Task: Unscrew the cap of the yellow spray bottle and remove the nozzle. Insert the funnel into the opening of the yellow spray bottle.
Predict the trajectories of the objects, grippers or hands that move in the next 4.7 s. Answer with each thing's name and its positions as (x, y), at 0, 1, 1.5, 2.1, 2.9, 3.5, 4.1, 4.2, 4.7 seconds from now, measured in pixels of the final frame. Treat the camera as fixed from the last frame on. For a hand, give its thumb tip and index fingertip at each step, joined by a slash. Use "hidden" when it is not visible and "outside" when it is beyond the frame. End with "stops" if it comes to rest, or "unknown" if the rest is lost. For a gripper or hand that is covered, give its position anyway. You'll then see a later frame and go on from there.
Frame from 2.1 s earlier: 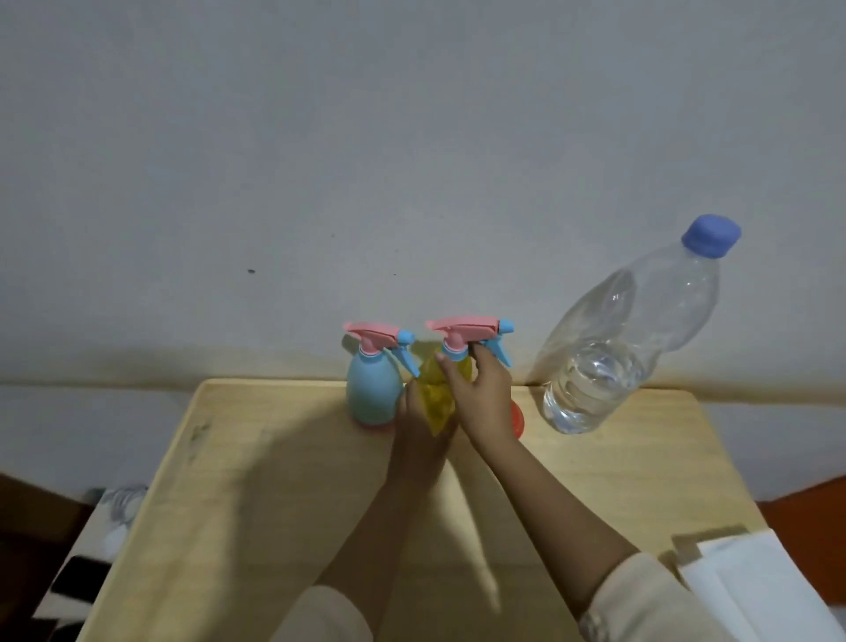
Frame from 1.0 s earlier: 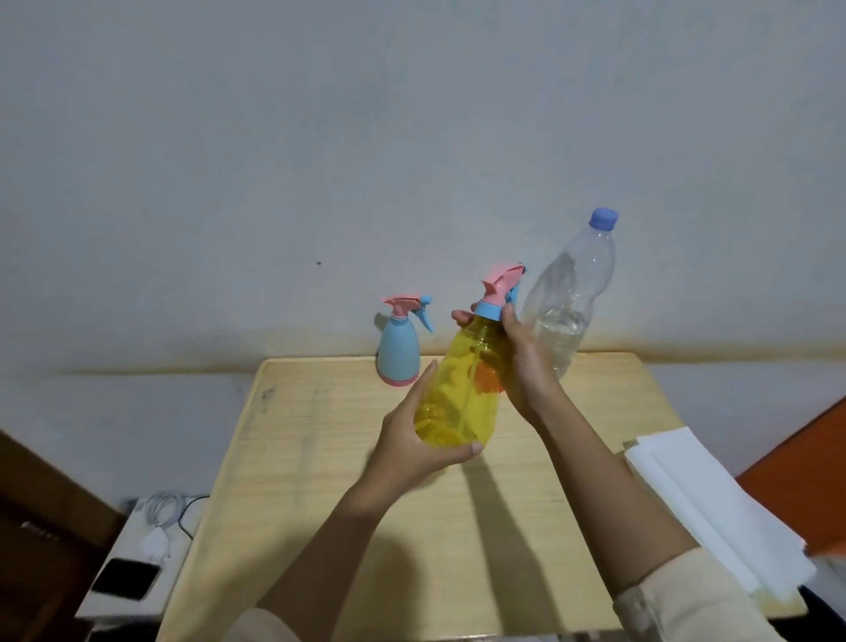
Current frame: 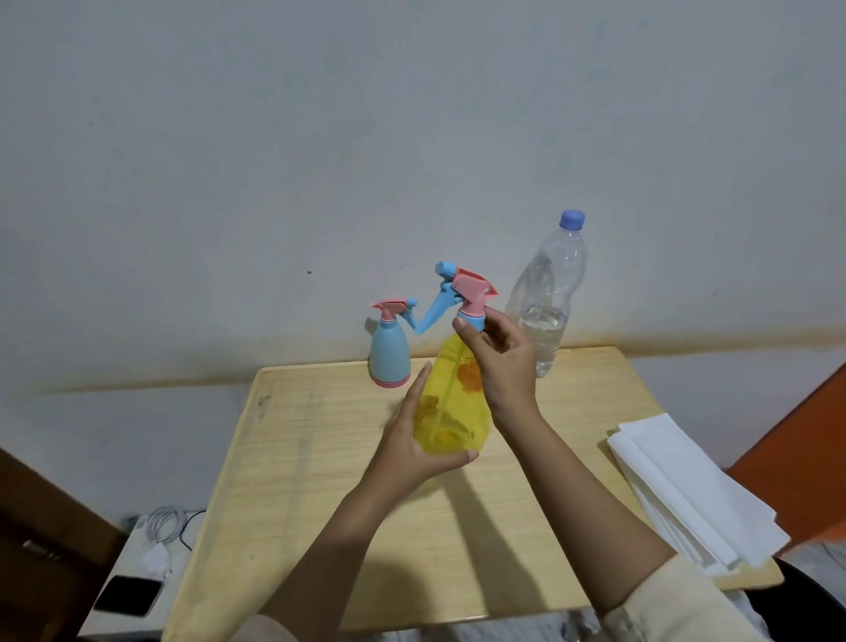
yellow spray bottle: (455, 394) (368, 405) (396, 412) (389, 431) (394, 419) (396, 421) (395, 435) stops
pink and blue spray nozzle with tube: (465, 291) (471, 369) (454, 432) (443, 428) stops
red funnel: (472, 375) (472, 375) (472, 375) (477, 368) (471, 366) (454, 374) (436, 386) (437, 381) (404, 374)
left hand: (483, 454)/(433, 359) (402, 445)/(344, 393) (426, 450)/(374, 407) (416, 458)/(369, 414) (415, 426)/(374, 399) (421, 432)/(394, 403) (416, 448)/(391, 414) (416, 447)/(390, 413) (414, 445)/(384, 410)
right hand: (457, 321)/(464, 308) (476, 383)/(479, 380) (463, 442)/(474, 439) (465, 385)/(486, 362) (456, 384)/(476, 349) (430, 390)/(454, 354) (408, 411)/(440, 365) (410, 403)/(443, 358) (372, 385)/(380, 337)

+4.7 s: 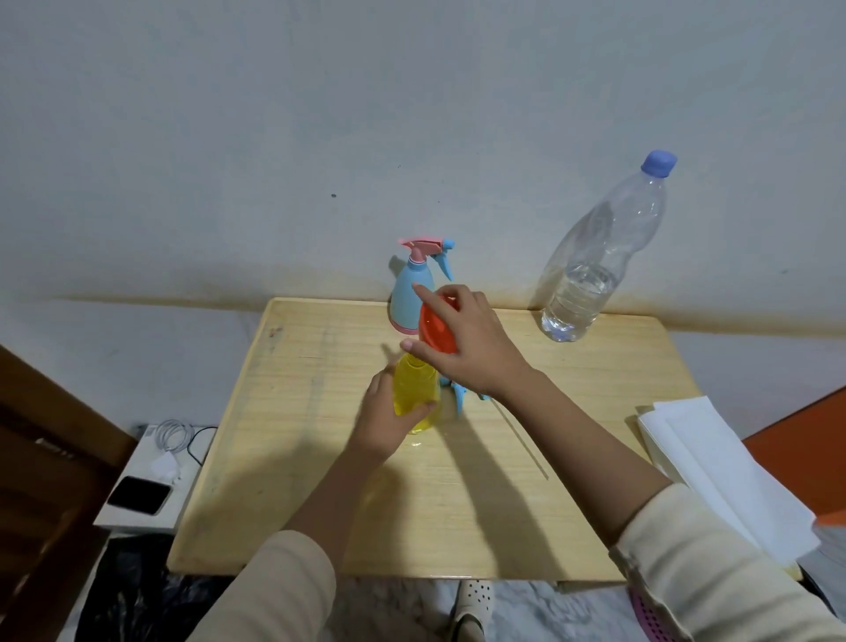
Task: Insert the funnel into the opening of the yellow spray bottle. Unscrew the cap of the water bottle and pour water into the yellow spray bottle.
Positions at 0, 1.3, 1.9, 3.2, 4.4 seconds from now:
red funnel: (438, 327) (421, 334) stops
clear plastic water bottle: (607, 254) (613, 243) (627, 274) (677, 434) (671, 426)
blue bottle cap: (658, 164) (662, 162) (679, 199) (794, 340) (793, 336)
left hand: (435, 402)/(405, 360) (623, 270)/(575, 236) (651, 287)/(613, 236) (780, 340)/(806, 323) (784, 341)/(792, 315)
right hand: (403, 337)/(415, 281) (582, 300)/(628, 281) (592, 312)/(625, 299) (666, 414)/(734, 345) (660, 409)/(735, 345)

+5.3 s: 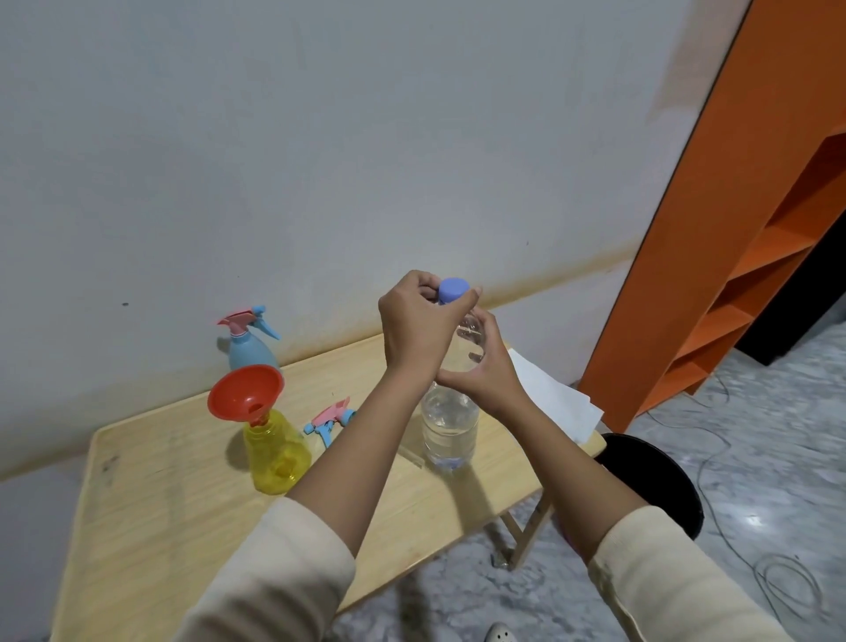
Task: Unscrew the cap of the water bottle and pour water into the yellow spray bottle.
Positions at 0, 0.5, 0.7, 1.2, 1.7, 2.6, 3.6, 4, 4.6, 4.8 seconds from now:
clear plastic water bottle: (452, 381) (454, 377) (453, 375) (454, 370) (450, 361) (398, 391) (405, 379) stops
blue bottle cap: (453, 290) (384, 344) (381, 460) (379, 483) stops
left hand: (478, 284)/(444, 287) (404, 329)/(383, 332) (393, 462)/(380, 461) (388, 477)/(369, 464) (486, 361)/(421, 313) (342, 373)/(289, 378) (328, 378)/(294, 389) (328, 377)/(295, 387) (329, 383)/(298, 393) (331, 383)/(299, 394)
right hand: (429, 372)/(459, 310) (430, 372)/(467, 308) (430, 372)/(467, 309) (438, 389)/(477, 314) (430, 421)/(451, 364) (417, 422)/(386, 344) (415, 410)/(377, 337) stops

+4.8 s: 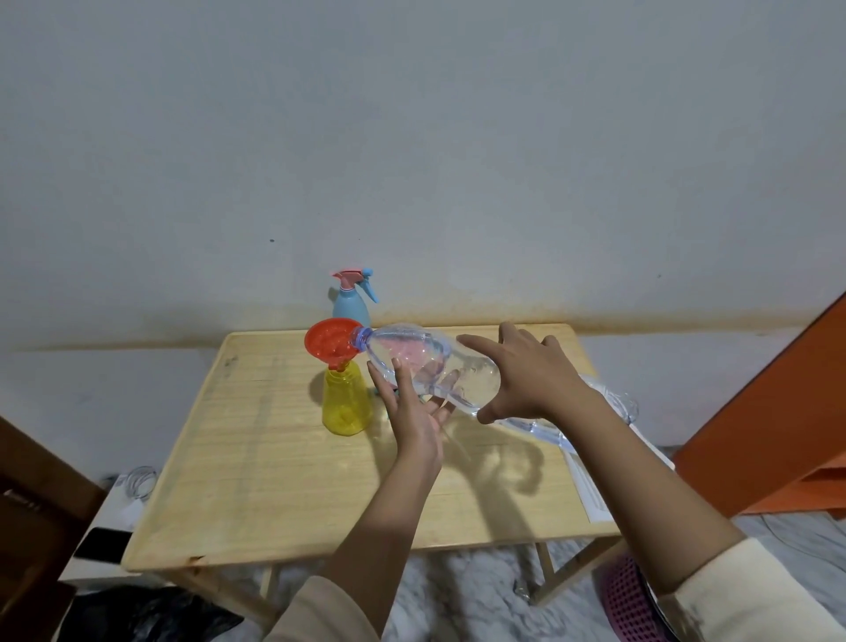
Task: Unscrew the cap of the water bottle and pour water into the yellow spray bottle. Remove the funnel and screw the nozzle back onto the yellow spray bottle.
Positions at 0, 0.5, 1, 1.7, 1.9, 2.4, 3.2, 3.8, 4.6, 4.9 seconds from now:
red funnel: (334, 340) (334, 340) (334, 340) (334, 340) (334, 340) (334, 340) (327, 335) (322, 330) (310, 318) (307, 317)
clear plastic water bottle: (476, 375) (473, 396) (542, 365) (547, 361) (545, 362) stops
left hand: (404, 355)/(375, 356) (425, 346)/(381, 328) (569, 356)/(530, 287) (583, 364)/(545, 298) (571, 366)/(540, 300) (506, 378)/(498, 350) (354, 385)/(342, 359) stops
right hand: (472, 411)/(458, 329) (477, 431)/(474, 345) (507, 418)/(552, 351) (511, 411)/(550, 355) (513, 411)/(551, 355) (519, 424)/(561, 399) (299, 349)/(361, 312) (301, 345)/(353, 311) (301, 335)/(353, 301) (302, 336)/(353, 302)

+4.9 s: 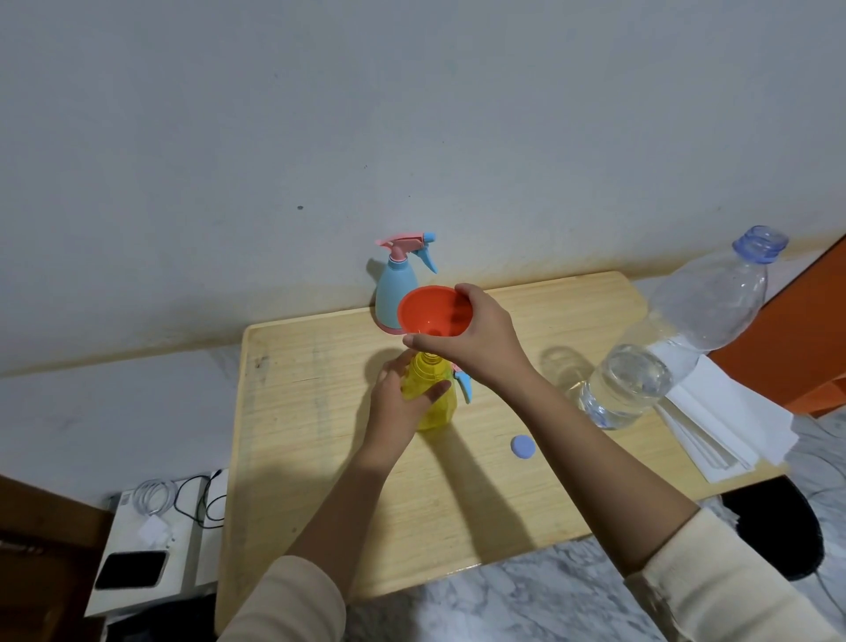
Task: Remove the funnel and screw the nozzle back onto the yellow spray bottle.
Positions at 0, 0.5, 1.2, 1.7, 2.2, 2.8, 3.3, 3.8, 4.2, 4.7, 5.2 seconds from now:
yellow spray bottle: (430, 392) (429, 393) (432, 388) (431, 389) (428, 390) (430, 392) (430, 396) (428, 402) (432, 396) (451, 378) (440, 367)
pink and blue spray nozzle with tube: (461, 376) (461, 376) (461, 376) (461, 376) (465, 367) (491, 302) (487, 230) (426, 345) (437, 338) (469, 282) (472, 240)
red funnel: (435, 312) (438, 323) (543, 347) (540, 363) (545, 369) stops
left hand: (451, 378)/(424, 347) (451, 381)/(425, 351) (447, 384)/(427, 349) (445, 385)/(420, 351) (445, 386)/(416, 354) (445, 389)/(420, 356) (450, 391)/(419, 359) (452, 401)/(423, 373) (463, 414)/(417, 363) (474, 400)/(425, 333) (466, 390)/(413, 315)
right hand: (404, 333)/(446, 280) (406, 344)/(449, 290) (519, 362)/(565, 324) (516, 375)/(546, 355) (481, 367)/(486, 360) (495, 317)/(497, 306) (485, 247)/(481, 219) (429, 358)/(430, 340) (440, 349)/(433, 333) (465, 308)/(454, 294) (444, 274)/(446, 272)

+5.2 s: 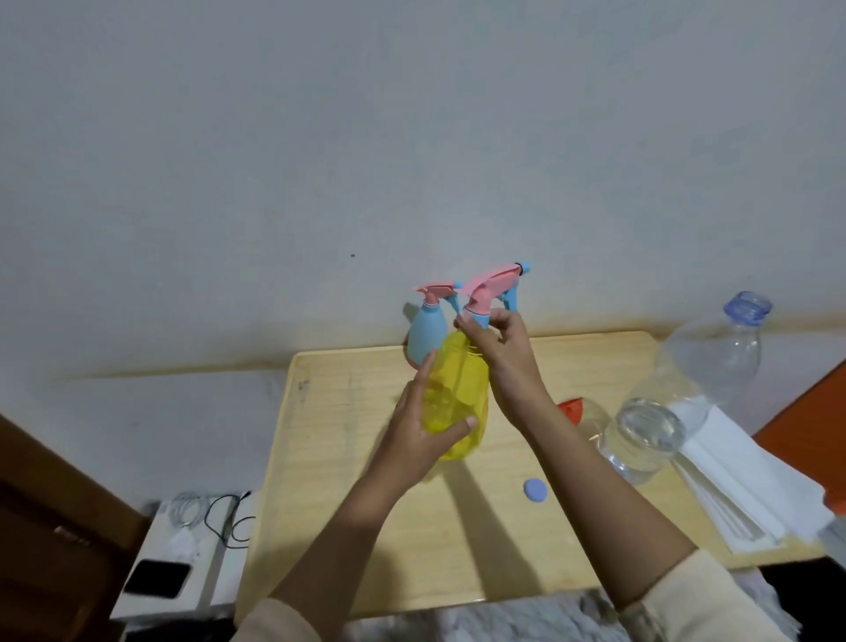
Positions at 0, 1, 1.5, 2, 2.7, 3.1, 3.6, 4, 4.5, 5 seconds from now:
yellow spray bottle: (456, 396) (444, 393) (464, 408) (435, 430) (419, 541) (406, 561) (411, 574) (412, 551) (486, 381) (500, 330)
pink and blue spray nozzle with tube: (490, 289) (458, 281) (450, 300) (425, 339) (393, 421) (383, 431) (386, 441) (398, 419) (490, 306) (515, 282)
left hand: (475, 415)/(436, 347) (467, 418)/(421, 343) (477, 428)/(442, 360) (464, 460)/(408, 382) (336, 507)/(325, 499) (330, 501)/(313, 501) (318, 508)/(303, 513) (339, 486)/(326, 482) (505, 383)/(485, 352) (518, 332)/(500, 315)
right hand: (463, 314)/(466, 313) (444, 314)/(439, 300) (447, 323)/(451, 316) (411, 359)/(440, 353) (387, 438)/(386, 440) (375, 447)/(366, 452) (377, 465)/(376, 458) (392, 431)/(382, 419) (464, 330)/(486, 303) (493, 298)/(518, 286)

